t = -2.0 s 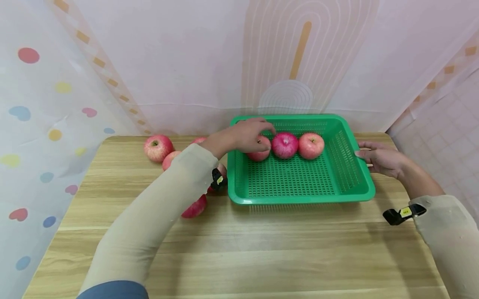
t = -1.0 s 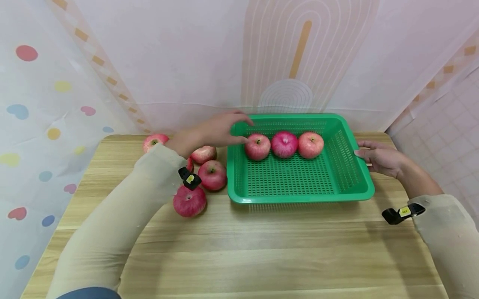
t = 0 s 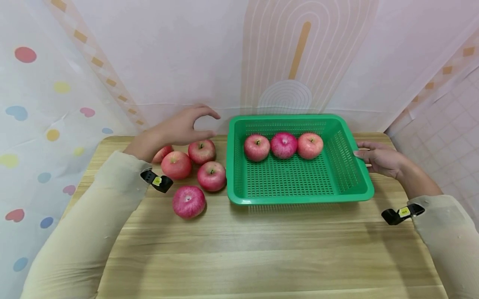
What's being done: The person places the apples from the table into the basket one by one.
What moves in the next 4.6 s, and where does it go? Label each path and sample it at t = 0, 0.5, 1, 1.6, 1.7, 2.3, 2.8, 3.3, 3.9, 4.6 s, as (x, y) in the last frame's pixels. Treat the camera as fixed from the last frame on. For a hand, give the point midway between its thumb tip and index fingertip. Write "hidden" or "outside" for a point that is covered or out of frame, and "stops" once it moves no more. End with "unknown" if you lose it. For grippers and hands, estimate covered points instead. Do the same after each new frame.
left hand: (206, 127) (190, 125) (171, 119) (154, 122) (152, 122) (144, 126) (146, 133) (151, 136) (153, 136) (157, 139)

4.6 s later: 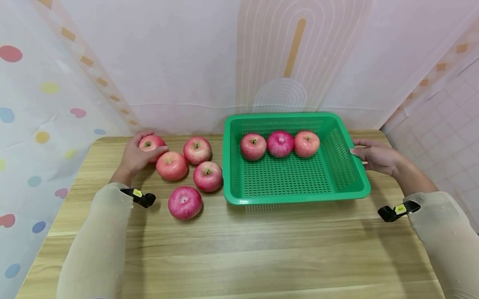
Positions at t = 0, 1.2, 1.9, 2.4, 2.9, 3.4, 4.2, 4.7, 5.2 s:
red apple: (152, 149) (152, 148) (147, 149) (142, 148) (138, 147) (137, 146) (142, 143) (150, 140) (158, 138)
left hand: (151, 139) (150, 138) (144, 138) (140, 138) (137, 139) (137, 138) (143, 135) (152, 134) (161, 134)

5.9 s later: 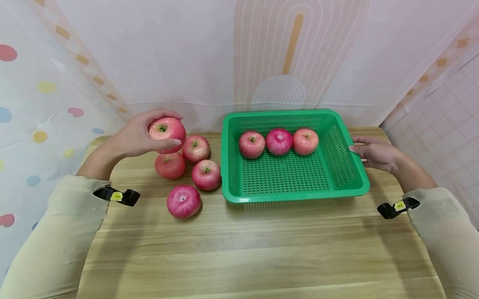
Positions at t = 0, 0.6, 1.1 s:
red apple: (167, 135) (180, 130) (194, 127)
left hand: (171, 131) (183, 127) (197, 123)

